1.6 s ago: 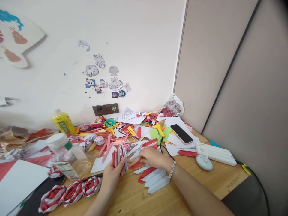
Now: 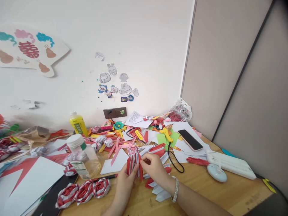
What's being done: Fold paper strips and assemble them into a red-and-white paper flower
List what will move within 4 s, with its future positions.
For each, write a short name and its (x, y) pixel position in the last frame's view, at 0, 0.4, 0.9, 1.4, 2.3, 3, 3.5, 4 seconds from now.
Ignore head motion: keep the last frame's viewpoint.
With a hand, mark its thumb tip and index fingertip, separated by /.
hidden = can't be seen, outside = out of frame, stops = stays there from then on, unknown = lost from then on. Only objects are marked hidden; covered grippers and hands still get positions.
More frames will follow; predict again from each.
bundle of red and white folded paper strips: (133, 164) (133, 164) (135, 165) (135, 166) (130, 163) (137, 166) (138, 168) (138, 172)
left hand: (141, 162)/(137, 167) (141, 163)/(137, 171) (143, 164)/(140, 172) (142, 164)/(139, 172) (137, 160)/(134, 171) (143, 164)/(141, 174) unknown
right hand: (142, 161)/(141, 165) (142, 161)/(143, 165) (140, 161)/(143, 162) (143, 161)/(145, 168) (138, 171)/(141, 172) (141, 156)/(141, 156) (142, 155)/(144, 161) (139, 157)/(141, 161)

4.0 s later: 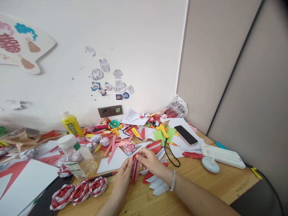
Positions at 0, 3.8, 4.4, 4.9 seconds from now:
bundle of red and white folded paper strips: (135, 169) (124, 160) (121, 159) (121, 159)
red folded paper strip: hidden (140, 154) (137, 159) (134, 158)
left hand: (135, 158)/(137, 167) (134, 157)/(130, 164) (132, 156)/(129, 160) (131, 155)/(130, 158)
right hand: (135, 155)/(138, 158) (142, 153)/(137, 154) (135, 163)/(133, 161) (138, 158)/(136, 161)

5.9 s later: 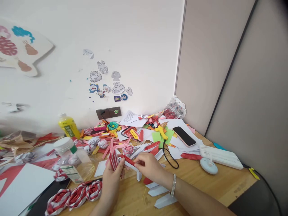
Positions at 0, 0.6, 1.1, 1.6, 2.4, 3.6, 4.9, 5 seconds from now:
bundle of red and white folded paper strips: (114, 161) (115, 162) (114, 161) (114, 161) (125, 163) (127, 166) (123, 164) (123, 164)
red folded paper strip: (128, 160) (125, 158) (127, 164) (126, 164) (134, 170) hidden hidden hidden
white folded paper strip: (139, 174) (139, 174) (138, 172) (137, 154) (131, 159) (134, 167) (132, 165) (131, 165)
red folded paper strip: hidden hidden hidden hidden hidden hidden (147, 157) (152, 145)
left hand: (126, 157)/(123, 159) (126, 158)/(125, 160) (124, 156)/(123, 162) (124, 155)/(123, 162) (134, 160)/(129, 170) (132, 160)/(132, 169) (129, 158)/(128, 169) (130, 158)/(128, 169)
right hand: (136, 164)/(133, 166) (132, 166)/(126, 159) (141, 165)/(136, 169) (137, 158)/(134, 158) (134, 162)/(133, 167) (132, 162)/(134, 166) (152, 162)/(152, 164) (149, 155)/(148, 158)

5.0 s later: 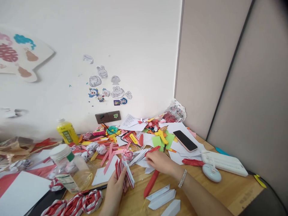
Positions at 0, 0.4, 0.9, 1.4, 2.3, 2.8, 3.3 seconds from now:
bundle of red and white folded paper strips: (122, 172) (124, 173) (127, 175) (127, 174) (121, 172) (123, 173) (117, 172)
left hand: (129, 166)/(128, 177) (130, 167)/(128, 176) (133, 170)/(130, 178) (134, 170)/(132, 175) (131, 168)/(127, 175) (132, 168)/(125, 165) (125, 165)/(121, 170)
right hand: (149, 161)/(148, 164) (134, 168)/(131, 169) (134, 169)/(134, 171) (131, 169)/(135, 168) (131, 175)/(127, 172) (132, 171)/(128, 170) (131, 184)/(124, 172)

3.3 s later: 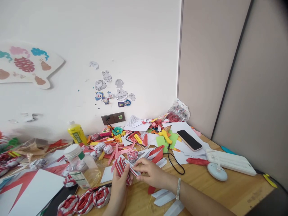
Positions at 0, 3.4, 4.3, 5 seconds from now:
bundle of red and white folded paper strips: (124, 169) (140, 171) (142, 167) (143, 168)
right hand: (137, 181)/(130, 170) (141, 162)/(141, 163) (140, 173)/(141, 167) (138, 170)/(139, 170)

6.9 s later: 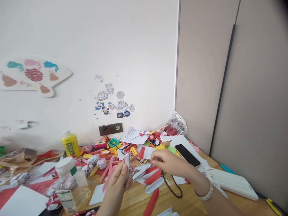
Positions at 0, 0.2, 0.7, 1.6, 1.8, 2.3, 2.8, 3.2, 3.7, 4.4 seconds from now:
bundle of red and white folded paper strips: (127, 163) (131, 157) (96, 142) (132, 145) (134, 148) (129, 145) (133, 145) (133, 143) (134, 144) (135, 143)
thin thread: (150, 161) (140, 161) (172, 163) (134, 156) (137, 157) (130, 153) (135, 158) (134, 157) (134, 155) (131, 151)
left hand: (128, 164)/(135, 163) (132, 155)/(136, 160) (99, 146)/(107, 147) (131, 150)/(128, 164) (134, 151)/(133, 163) (127, 151)/(126, 162) (133, 153)/(134, 157) (130, 153)/(132, 157) (131, 153)/(128, 145) (128, 156)/(132, 141)
right hand: (155, 162)/(155, 167) (144, 163)/(144, 166) (175, 163)/(173, 166) (131, 146)/(132, 147) (133, 142)/(134, 145) (130, 149)/(132, 162) (133, 145)/(133, 151) (130, 151)/(128, 153) (131, 147)/(132, 148) (130, 149)/(132, 151)

